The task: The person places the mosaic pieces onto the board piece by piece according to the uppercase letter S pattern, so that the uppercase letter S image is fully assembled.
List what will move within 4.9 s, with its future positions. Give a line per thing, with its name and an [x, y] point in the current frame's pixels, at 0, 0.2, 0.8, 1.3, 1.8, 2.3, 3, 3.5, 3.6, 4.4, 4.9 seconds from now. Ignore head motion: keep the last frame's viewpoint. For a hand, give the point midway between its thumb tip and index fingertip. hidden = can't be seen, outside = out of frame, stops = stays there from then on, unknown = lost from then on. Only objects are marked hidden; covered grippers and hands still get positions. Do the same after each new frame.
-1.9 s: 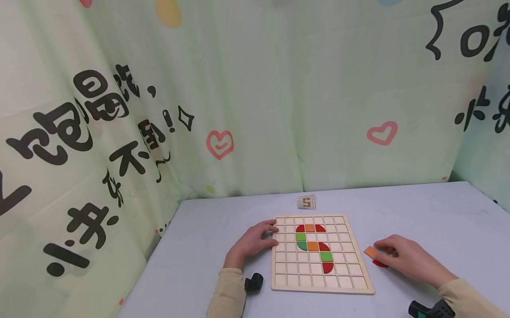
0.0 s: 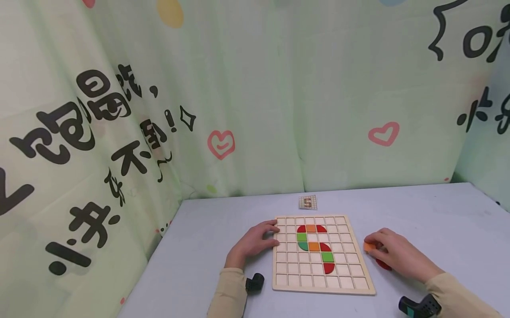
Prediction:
orange square mosaic tile: [370, 247] [367, 247] [353, 246] [337, 249] [326, 253] [324, 253] [318, 265] stops
right hand: [369, 247] [366, 246] [352, 245] [335, 250] [325, 252] [324, 252] [319, 264] stops

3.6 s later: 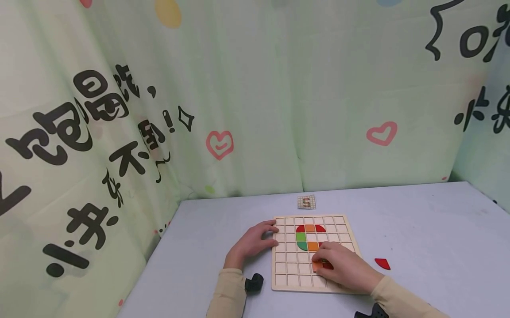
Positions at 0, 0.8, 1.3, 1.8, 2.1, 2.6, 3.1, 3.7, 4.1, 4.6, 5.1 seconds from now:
red quarter-circle mosaic tile: [383, 263] [383, 263] [383, 263] [383, 263] [383, 263] [383, 263] [383, 263] [380, 257] [380, 259] [369, 244] [324, 254]
right hand: [319, 266] [320, 267] [319, 267] [318, 267] [324, 261] [376, 248] [386, 258] [381, 257] [381, 257] [370, 246] [326, 256]

